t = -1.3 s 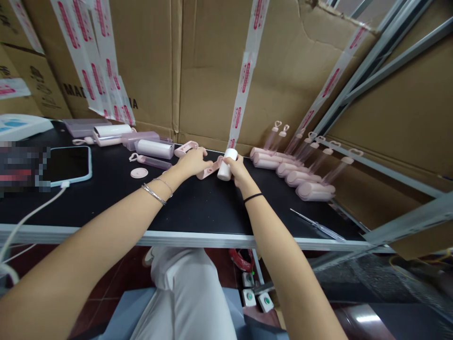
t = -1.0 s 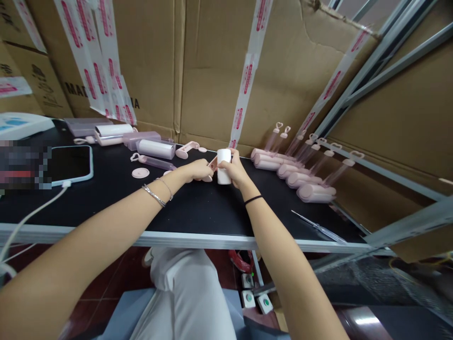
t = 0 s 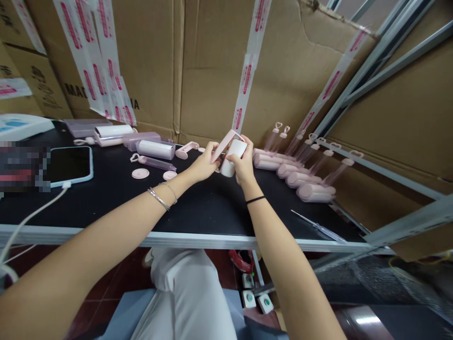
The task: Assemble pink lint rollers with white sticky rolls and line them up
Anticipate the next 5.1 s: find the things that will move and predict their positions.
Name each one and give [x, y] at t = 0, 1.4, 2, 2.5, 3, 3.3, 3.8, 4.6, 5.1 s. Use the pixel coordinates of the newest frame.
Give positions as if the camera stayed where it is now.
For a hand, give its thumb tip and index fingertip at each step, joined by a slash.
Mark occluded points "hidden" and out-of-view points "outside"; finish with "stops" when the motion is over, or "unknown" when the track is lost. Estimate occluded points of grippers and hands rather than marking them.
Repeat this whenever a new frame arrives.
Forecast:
white sticky roll: [233, 158] hidden hidden [247, 146] [243, 155] [238, 155] stops
pink roller frame: [223, 145] [235, 137] [234, 139] [235, 139] [237, 147] [233, 148] [236, 146] [226, 155] [226, 157]
translucent purple handle with pink loop: [154, 161] [154, 161] [154, 161] [154, 161] [154, 161] [154, 161] [154, 161] [211, 150] [214, 156]
left hand: [220, 163]/[221, 150] [226, 144]/[233, 161] [229, 144]/[235, 161] [230, 146]/[236, 159] [240, 170]/[226, 143] [233, 169]/[223, 145] [227, 165]/[220, 147] [218, 161]/[214, 153] [216, 165]/[214, 156]

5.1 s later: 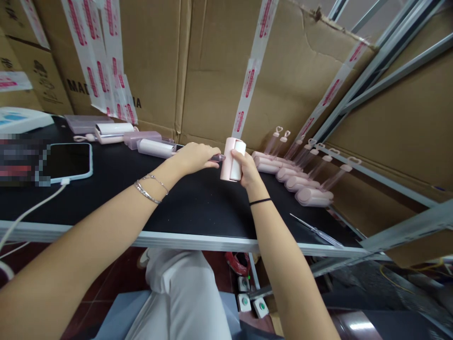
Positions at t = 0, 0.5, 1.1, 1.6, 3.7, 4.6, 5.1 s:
white sticky roll: [238, 161] [240, 160] [240, 161] [242, 161] [232, 155] [180, 98] [182, 94]
pink roller frame: [227, 159] [230, 160] [230, 160] [231, 159] [221, 155] [171, 111] [174, 109]
translucent purple handle with pink loop: [215, 158] [219, 159] [220, 159] [220, 158] hidden [170, 121] [172, 117]
translucent purple roller cover: [156, 151] [156, 151] [156, 151] [156, 151] [156, 151] [156, 151] [182, 158]
white sticky roll: [156, 147] [156, 147] [156, 147] [156, 147] [156, 147] [156, 147] [180, 154]
left hand: [217, 166]/[215, 158] [220, 164]/[218, 160] [219, 165]/[216, 161] [221, 163]/[219, 158] [214, 156]/[212, 154] [176, 119]/[170, 104] [178, 118]/[172, 108]
right hand: [232, 150]/[231, 150] [233, 150]/[234, 149] [231, 151]/[232, 149] [234, 149]/[235, 147] [244, 143]/[233, 146] unknown

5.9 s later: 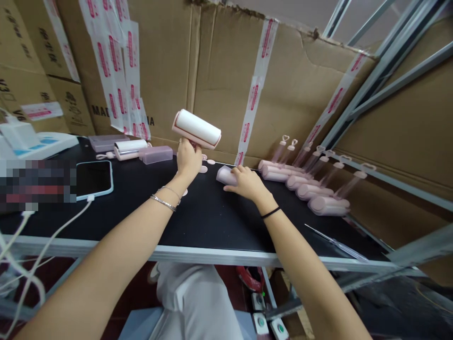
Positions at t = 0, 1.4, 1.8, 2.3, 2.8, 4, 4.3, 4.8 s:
white sticky roll: [199, 127] [231, 161] [233, 167] hidden hidden hidden hidden hidden
pink roller frame: [193, 139] [223, 163] [225, 167] [232, 166] [255, 176] [277, 175] stops
translucent purple handle with pink loop: [192, 146] [192, 174] [190, 170] [195, 161] [265, 153] [290, 152] [288, 155] [292, 157]
translucent purple roller cover: [228, 178] [243, 159] [239, 167] [241, 165] [255, 184] [276, 179] stops
white sticky roll: [227, 175] hidden [270, 179] [270, 179] [270, 179] [270, 179] [244, 179] [232, 179]
left hand: [196, 146]/[194, 141] [218, 168]/[216, 165] [215, 169]/[215, 167] [222, 168]/[222, 167] [239, 175]/[253, 164] [234, 186]/[236, 175] [233, 186]/[234, 177] [221, 176]/[219, 172]
right hand: [226, 187]/[231, 174] [243, 168]/[243, 160] [232, 178]/[240, 170] [226, 174]/[243, 151] [259, 166]/[260, 158] [286, 184]/[279, 168] [285, 188]/[284, 176] [284, 184]/[290, 177]

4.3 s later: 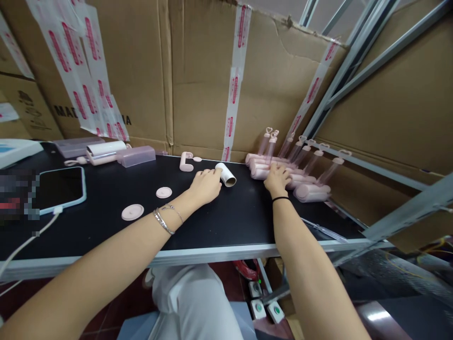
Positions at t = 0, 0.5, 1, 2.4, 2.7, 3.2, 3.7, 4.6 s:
white sticky roll: [226, 175] [211, 176] [211, 176] [210, 172] [217, 166] [232, 166] [238, 166] [239, 166]
round pink end cap: [132, 212] [132, 212] [132, 212] [132, 212] [132, 212] [205, 176] hidden hidden
round pink end cap: [163, 192] [163, 192] [163, 192] [189, 165] [206, 152] hidden hidden hidden
left hand: [219, 183]/[220, 173] [205, 173]/[204, 169] [132, 151]/[124, 149] [194, 185]/[191, 152] [158, 208]/[161, 185] [207, 185]/[206, 174] [233, 169]/[228, 147] [200, 166]/[193, 157]
right hand: [270, 180]/[269, 168] [270, 176]/[275, 168] [232, 166]/[227, 159] [209, 177]/[211, 168] [211, 177]/[213, 165] [223, 164]/[224, 161] [233, 160]/[224, 153] [235, 158]/[233, 163]

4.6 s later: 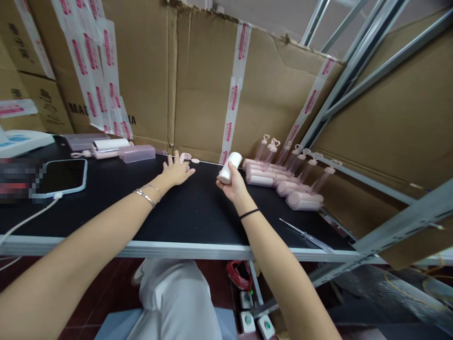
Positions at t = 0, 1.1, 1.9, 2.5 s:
white sticky roll: [229, 167] [229, 166] [224, 160] [232, 162]
pink roller frame: [185, 159] [218, 157] [213, 159] [219, 163]
left hand: [196, 167]/[190, 158] [215, 171]/[210, 167] [219, 166]/[222, 171] [222, 169]/[226, 177]
right hand: [229, 161]/[227, 166] [226, 160]/[226, 162] [214, 171]/[219, 155] [232, 164]/[227, 159]

